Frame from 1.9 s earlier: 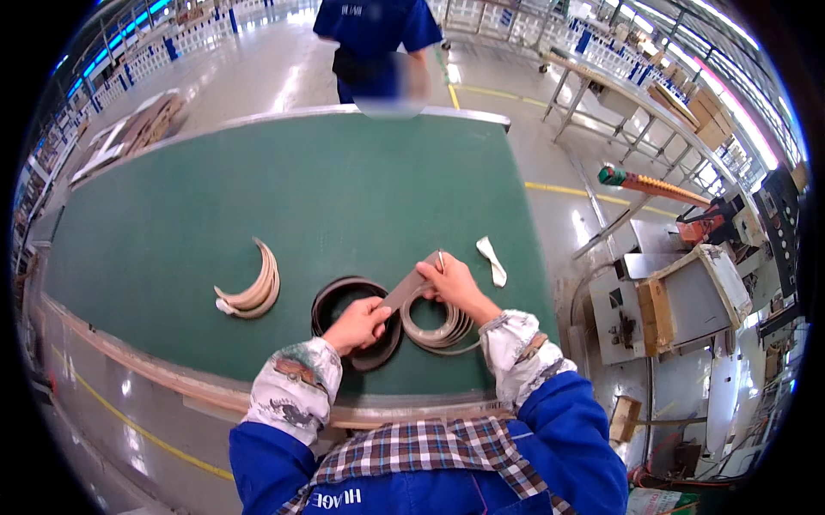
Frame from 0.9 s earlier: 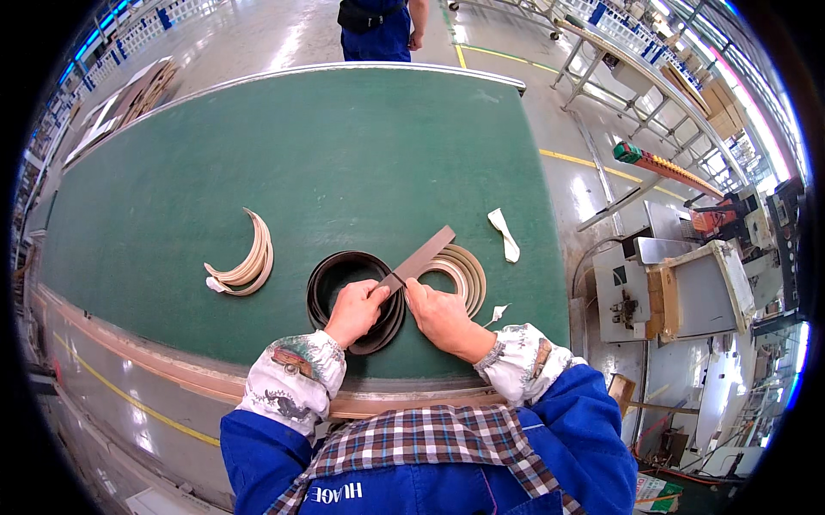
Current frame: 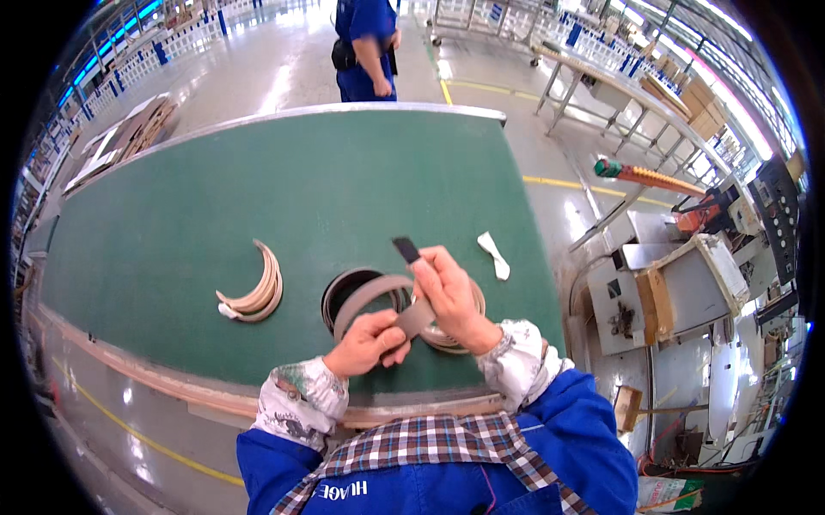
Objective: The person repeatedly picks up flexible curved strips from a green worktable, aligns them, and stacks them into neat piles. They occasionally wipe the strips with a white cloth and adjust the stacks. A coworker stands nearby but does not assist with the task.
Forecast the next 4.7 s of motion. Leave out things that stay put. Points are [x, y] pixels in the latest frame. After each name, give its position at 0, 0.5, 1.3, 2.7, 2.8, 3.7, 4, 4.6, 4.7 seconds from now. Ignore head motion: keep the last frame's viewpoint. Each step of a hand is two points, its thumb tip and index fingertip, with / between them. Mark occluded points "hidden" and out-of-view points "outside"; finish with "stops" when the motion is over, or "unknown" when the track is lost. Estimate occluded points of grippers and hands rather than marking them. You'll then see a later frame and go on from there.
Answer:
blade with white-wrapped handle: [409, 252] [427, 251] [394, 269] [491, 189] [492, 189] [486, 198] [489, 202] stops
short curved brown strip: hidden hidden [474, 267] [446, 251] [447, 248] [434, 255] [433, 259] stops
left hand: [400, 329]/[402, 342] [403, 325]/[397, 345] [391, 301]/[389, 322] [404, 325]/[410, 337] [402, 324]/[409, 336] [394, 312]/[395, 325] [392, 308]/[390, 326] [388, 299]/[377, 324] [390, 300]/[377, 325]
right hand: [417, 265]/[412, 266] [435, 268]/[436, 261] [407, 272]/[410, 267] [486, 195]/[485, 207] [489, 196]/[487, 207] [472, 206]/[477, 207] [471, 207]/[478, 207] [465, 215]/[481, 209] [466, 218]/[485, 211]

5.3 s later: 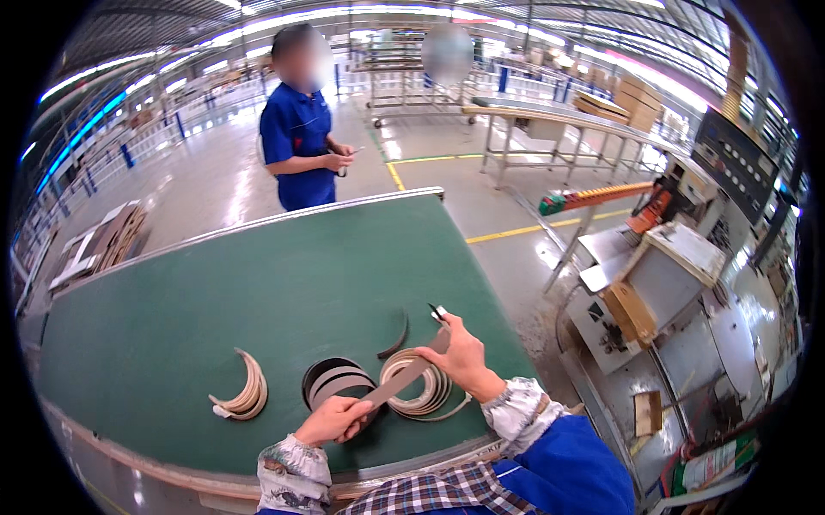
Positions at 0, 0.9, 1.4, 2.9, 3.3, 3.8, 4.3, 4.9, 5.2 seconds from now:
blade with white-wrapped handle: [437, 314] [449, 316] [445, 319] [493, 239] [647, 148] [445, 323] [387, 392] [412, 420] [389, 338]
right hand: [418, 349]/[445, 314] [432, 346]/[452, 317] [429, 346]/[449, 318] [509, 254]/[505, 243] [626, 177]/[624, 158] [468, 338]/[463, 311] [401, 405]/[397, 390] [427, 426]/[421, 415] [406, 351]/[403, 335]

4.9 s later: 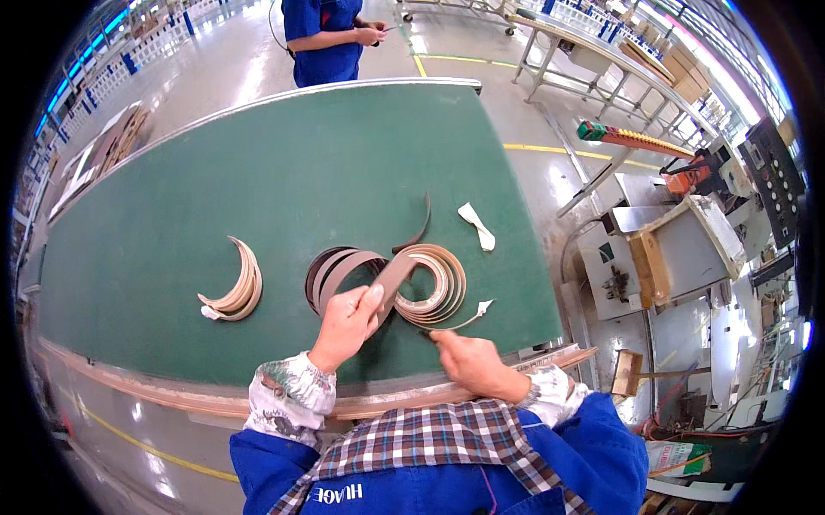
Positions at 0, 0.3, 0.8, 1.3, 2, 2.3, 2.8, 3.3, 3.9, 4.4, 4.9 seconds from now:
blade with white-wrapped handle: [427, 333] [420, 232] [362, 272] [404, 229] [393, 214] [390, 196] [401, 212] [388, 175] [430, 162] [449, 213] [405, 290]
short curved brown strip: [421, 229] [421, 229] [421, 229] [421, 229] [400, 238] [398, 229] [399, 236] [401, 209] stops
short curved brown strip: hidden hidden hidden [467, 224] [405, 234] [402, 225] [401, 232] [402, 207] stops
left hand: [383, 295]/[382, 321] [384, 310]/[388, 333] [391, 329]/[395, 346] [359, 284]/[354, 316] [352, 280]/[349, 310] [352, 281]/[351, 310] [356, 283]/[354, 312] [357, 277]/[355, 305] [375, 295]/[383, 311] [401, 301]/[397, 306] [398, 298]/[392, 312]
right hand: [442, 342]/[438, 328] [440, 250]/[437, 231] [381, 288]/[377, 263] [417, 259]/[409, 235] [406, 225]/[398, 209] [402, 212]/[398, 199] [414, 221]/[408, 210] [400, 189]/[399, 179] [426, 178]/[424, 187] [452, 226]/[456, 222] [420, 303]/[419, 289]

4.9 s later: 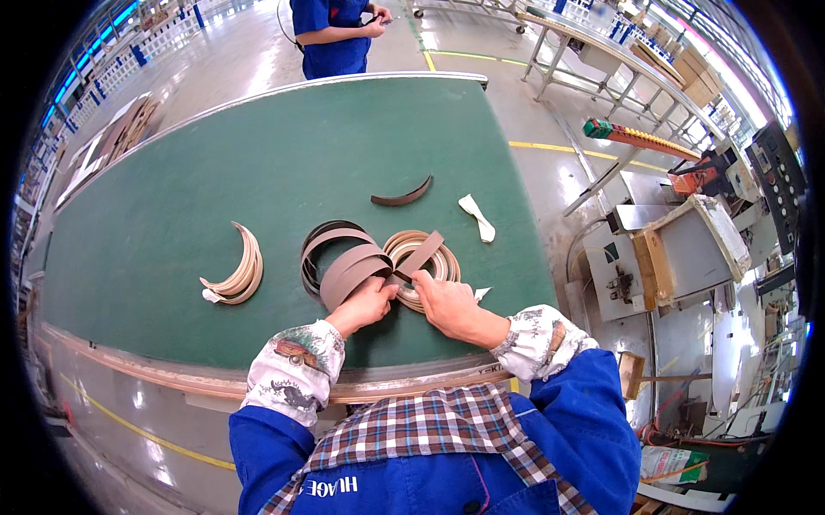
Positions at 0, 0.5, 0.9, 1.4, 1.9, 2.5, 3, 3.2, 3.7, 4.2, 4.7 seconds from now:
dark brown edge banding coil: [346, 265] [345, 266] [347, 258] [343, 257] [337, 258] [336, 252] [346, 247] [344, 244] [343, 244] [343, 256] [348, 257]
blade with white-wrapped handle: [404, 277] [412, 285] [401, 201] [363, 228] [350, 244] hidden hidden hidden [334, 269] [379, 199] [400, 229]
short curved brown strip: hidden hidden hidden hidden hidden hidden hidden hidden [433, 180] [374, 194] [393, 194]
left hand: [397, 286]/[391, 299] [399, 283]/[394, 298] [398, 285]/[387, 301] [390, 302]/[392, 312] [390, 312]/[393, 321] [373, 288]/[366, 305] [380, 283]/[377, 306] [372, 279]/[367, 304] [359, 262]/[362, 287] [336, 254]/[346, 271] [350, 286]/[371, 288]
right hand: [418, 291]/[417, 276] [430, 300]/[429, 289] [417, 219]/[417, 210] [378, 241]/[374, 222] [366, 265]/[356, 248] [379, 251]/[370, 223] [374, 268]/[370, 238] [368, 272]/[360, 239] [366, 281]/[355, 249] [394, 206]/[386, 194] [392, 253]/[401, 248]

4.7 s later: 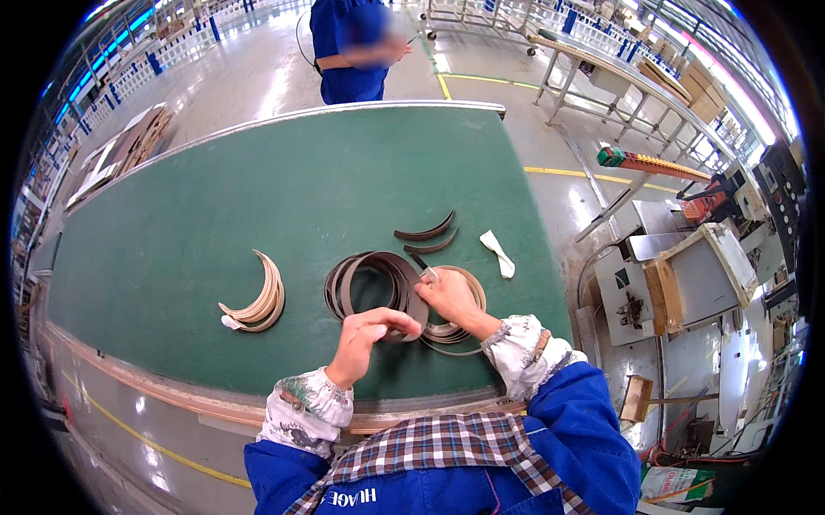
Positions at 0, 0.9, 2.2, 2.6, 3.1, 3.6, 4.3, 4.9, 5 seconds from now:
dark brown edge banding coil: [374, 294] [366, 301] [362, 300] stops
blade with white-wrapped handle: [423, 265] [480, 258] [458, 321] [415, 242] [412, 255] [419, 221] [418, 293] [414, 241] [414, 243]
short curved brown strip: hidden hidden hidden hidden hidden [461, 235] [433, 256] [422, 254] [418, 251]
left hand: [378, 326]/[398, 327] [404, 324]/[400, 341] [410, 325]/[403, 342] [403, 334]/[404, 347] [402, 334]/[407, 342] [391, 313]/[387, 335] [399, 317]/[396, 340] stops
right hand: [415, 289]/[423, 284] [472, 267]/[475, 251] [465, 338]/[472, 341] [424, 258]/[417, 269] [417, 279]/[414, 282] [424, 233]/[429, 232] [411, 305]/[414, 302] [426, 261]/[428, 245] [425, 253]/[427, 243]

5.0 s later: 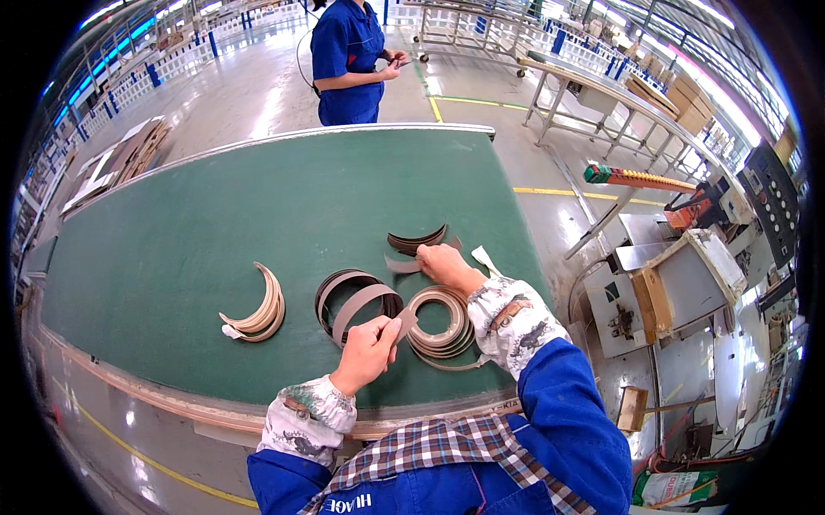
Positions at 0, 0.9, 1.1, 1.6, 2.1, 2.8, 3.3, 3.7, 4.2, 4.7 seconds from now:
dark brown edge banding coil: [358, 308] [355, 306] [362, 301] [366, 309] [365, 310] [369, 299] [374, 301] [370, 301] [359, 305] [352, 294]
blade with white-wrapped handle: [409, 257] [411, 277] [460, 265] [483, 262] [426, 329] [428, 263] [375, 314] [389, 320] [405, 326] [390, 326]
left hand: [398, 322]/[396, 343] [396, 320]/[396, 340] [401, 321]/[396, 346] [417, 339]/[408, 349] [417, 336]/[405, 346] [412, 329]/[401, 344] [396, 361]/[401, 369] [387, 332]/[371, 349] [395, 335]/[379, 344] [374, 313]/[361, 327]
right hand: [420, 267]/[422, 257] [397, 309]/[405, 302] [441, 280]/[449, 275] [469, 281]/[478, 278] [434, 342]/[442, 339] [430, 277]/[429, 276] [378, 331]/[376, 329] [403, 306]/[410, 297] [420, 327]/[423, 319] [403, 335]/[405, 328]

